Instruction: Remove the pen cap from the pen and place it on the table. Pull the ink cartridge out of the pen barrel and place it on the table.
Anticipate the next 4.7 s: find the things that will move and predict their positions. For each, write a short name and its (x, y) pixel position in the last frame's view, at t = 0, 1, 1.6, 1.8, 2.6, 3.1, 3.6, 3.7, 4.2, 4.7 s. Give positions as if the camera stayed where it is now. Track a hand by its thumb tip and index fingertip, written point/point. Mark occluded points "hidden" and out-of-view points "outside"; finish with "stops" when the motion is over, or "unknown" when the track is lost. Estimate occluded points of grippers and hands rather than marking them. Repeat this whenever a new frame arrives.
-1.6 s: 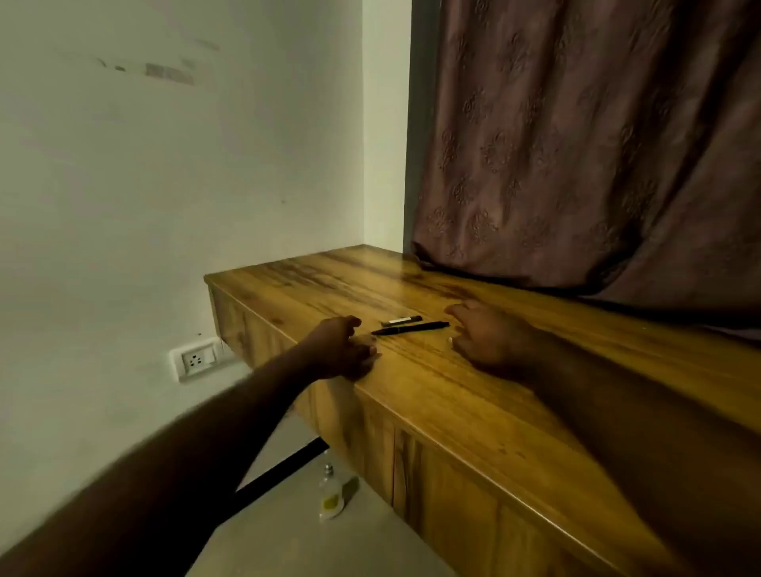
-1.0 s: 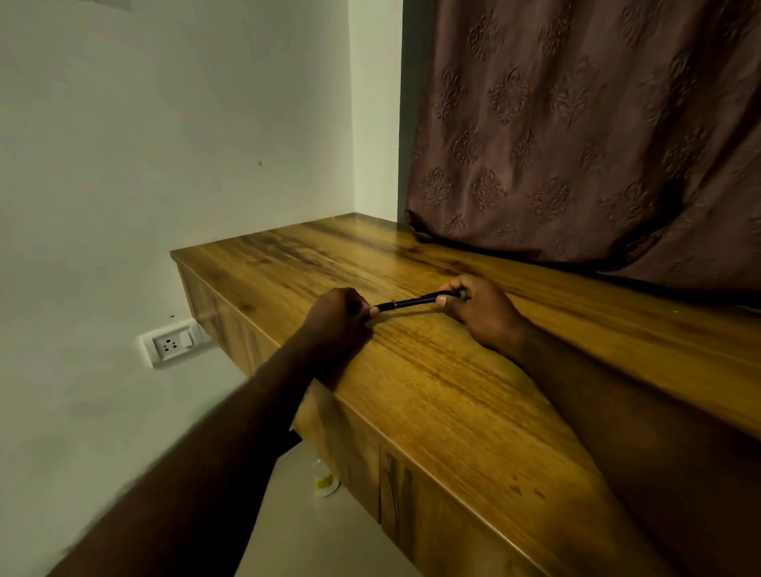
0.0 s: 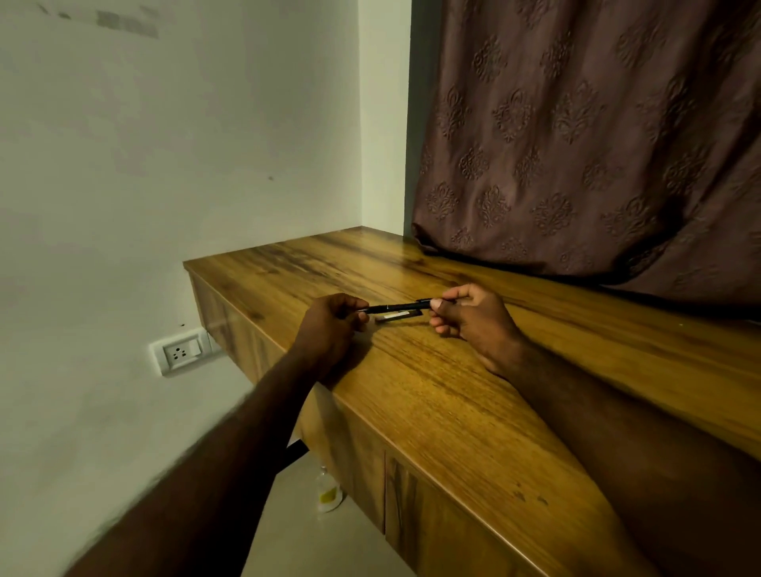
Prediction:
black pen barrel: (398, 307) (416, 335) (414, 327) stops
left hand: (365, 319)/(370, 313) (413, 336)/(418, 332) (415, 330)/(411, 331) (414, 331)/(411, 333) (410, 333)/(409, 327) stops
right hand: (432, 304)/(442, 298) (440, 333)/(436, 334) (449, 320)/(444, 332) (450, 322)/(444, 327) (500, 323)/(479, 327) (495, 320)/(479, 305) (470, 319)/(464, 320) (478, 317)/(468, 317) (497, 320)/(469, 311) (482, 301)/(481, 306)

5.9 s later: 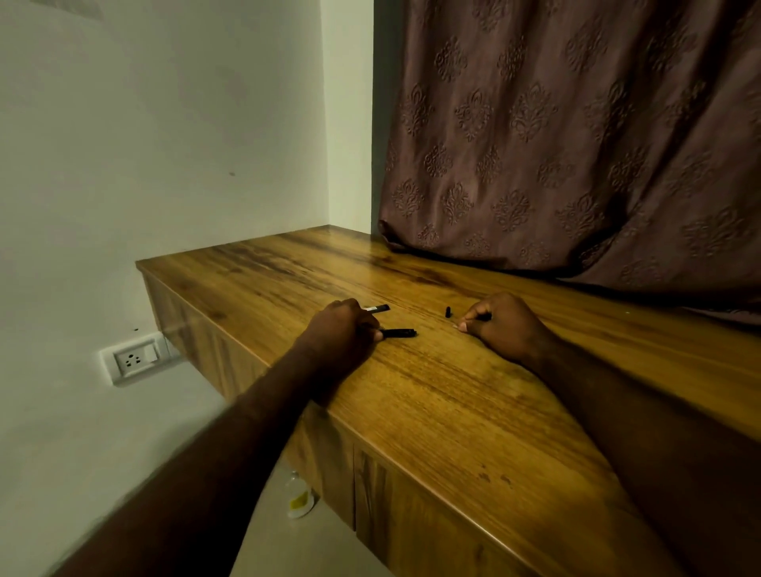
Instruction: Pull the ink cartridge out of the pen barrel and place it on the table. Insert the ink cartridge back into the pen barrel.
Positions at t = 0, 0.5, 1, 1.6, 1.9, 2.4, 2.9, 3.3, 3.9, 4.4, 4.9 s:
clear refill case with white label: (371, 309) (371, 309) (371, 309) (367, 305) (364, 293) (380, 308) (380, 311) (370, 307) (368, 304) (385, 309) (396, 315)
black refill case lid: (384, 307) (384, 307) (384, 307) (379, 302) (382, 289) (401, 302) (402, 306) (403, 308) stops
left hand: (380, 332)/(381, 334) (383, 336)/(378, 331) (386, 319)/(379, 316) (358, 307)/(354, 311) (357, 298)/(352, 296) (378, 324)/(377, 303) (385, 325)/(378, 307) (374, 317)/(369, 302) (375, 323)/(372, 301) (374, 313)/(386, 299) (381, 315)/(393, 304)
right hand: (459, 326)/(456, 326) (463, 308)/(459, 314) (414, 338)/(417, 317) (411, 333)/(412, 328) (416, 330)/(416, 327) (423, 312)/(424, 306) (404, 299)/(406, 311) (411, 301)/(415, 310) (440, 294)/(437, 307) (412, 296)/(402, 323) (406, 308)/(403, 332)

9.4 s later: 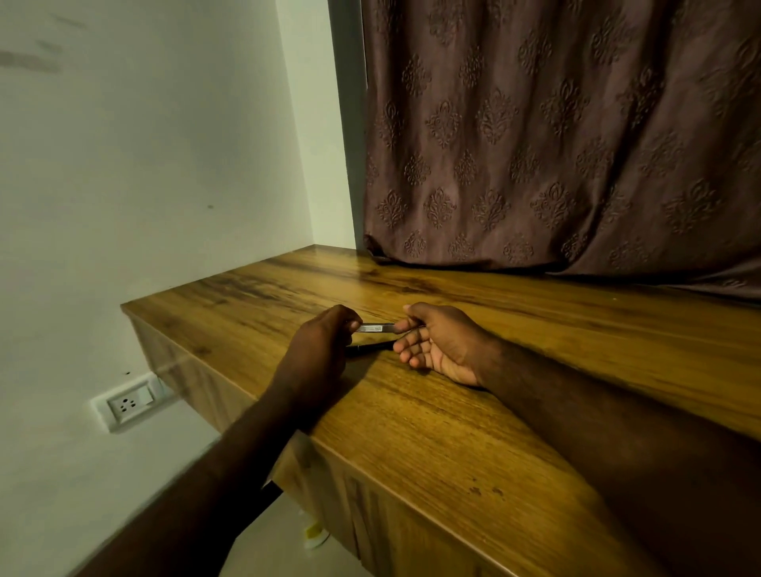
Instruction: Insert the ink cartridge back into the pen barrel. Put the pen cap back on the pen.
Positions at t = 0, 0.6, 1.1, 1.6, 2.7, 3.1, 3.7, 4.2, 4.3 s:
clear refill case with white label: (372, 328) (368, 324) (365, 321) (357, 313) (365, 315) stops
thin refill lead: hidden (395, 321) (398, 313) (449, 312) hidden hidden hidden hidden hidden
left hand: (354, 323)/(361, 323) (352, 321)/(355, 320) (348, 317)/(353, 324) (342, 313)/(348, 323) (355, 320)/(355, 320) stops
right hand: (405, 309)/(394, 331) (400, 321)/(399, 326) (405, 310)/(402, 318) (449, 290)/(444, 296) (465, 289)/(459, 292) (430, 332)/(431, 333) (449, 320)/(445, 320) (438, 329)/(431, 334) (438, 329)/(431, 334)

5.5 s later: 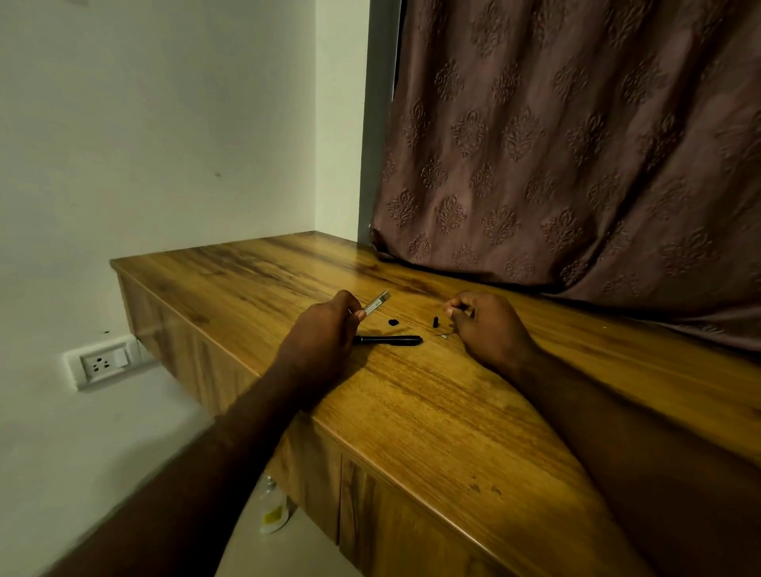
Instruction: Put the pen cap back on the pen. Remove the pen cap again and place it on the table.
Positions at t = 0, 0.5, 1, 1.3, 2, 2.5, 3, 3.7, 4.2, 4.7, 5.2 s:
clear refill case with white label: (373, 306) (344, 287) (330, 280) (326, 283) (331, 290) (328, 292) (331, 295) (344, 308) (352, 310) (363, 311) (363, 311)
black refill case lid: (394, 322) (381, 297) (369, 270) (358, 266) (353, 277) (349, 282) (352, 288) (362, 307) (366, 309) stops
thin refill lead: (452, 333) (452, 333) (452, 333) (452, 333) (452, 333) (452, 333) (452, 333) (452, 333) (452, 333) (457, 317) (462, 301)
left hand: (364, 308)/(363, 308) (335, 295)/(333, 296) (316, 286)/(323, 284) (308, 287)/(319, 286) (313, 292)/(324, 292) (309, 291)/(321, 293) (313, 296)/(321, 297) (329, 308)/(330, 310) (362, 312)/(359, 305) (378, 336)/(375, 328) (376, 337)/(375, 333)
right hand: (448, 308)/(441, 309) (392, 321)/(385, 320) (378, 270)/(369, 265) (366, 268)/(361, 259) (359, 279)/(354, 273) (356, 282)/(350, 276) (357, 286)/(348, 282) (425, 280)/(411, 278) (468, 323)/(459, 319) (439, 333)/(432, 329) (450, 310)/(442, 315)

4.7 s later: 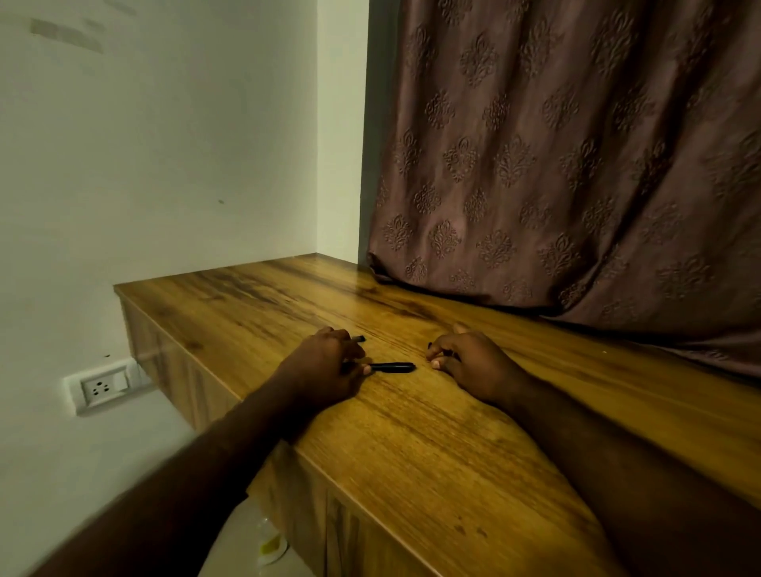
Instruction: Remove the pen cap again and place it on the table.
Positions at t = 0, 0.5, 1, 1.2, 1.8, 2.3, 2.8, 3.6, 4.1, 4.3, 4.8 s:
black pen barrel: (376, 368) (376, 367) (371, 347) (369, 344) (367, 339) (368, 332) (368, 332) (371, 333) stops
thin refill lead: (452, 344) (456, 328) (460, 311) (457, 315) hidden hidden hidden hidden hidden hidden hidden
left hand: (370, 366)/(368, 357) (368, 367)/(368, 361) (369, 351)/(363, 343) (363, 348)/(361, 342) (364, 345)/(358, 338) (363, 342)/(360, 339) (362, 341)/(360, 336) (365, 345)/(362, 338) (367, 339)/(368, 336) (365, 340)/(369, 334) (369, 348)/(367, 341)
right hand: (433, 362)/(426, 358) (444, 338)/(436, 343) (449, 312)/(439, 307) (448, 318)/(437, 314) (422, 317)/(416, 313) (416, 312)/(409, 310) (417, 311)/(410, 308) (410, 319)/(405, 317) (407, 317)/(401, 315) (403, 319)/(398, 315) (403, 324)/(401, 309)

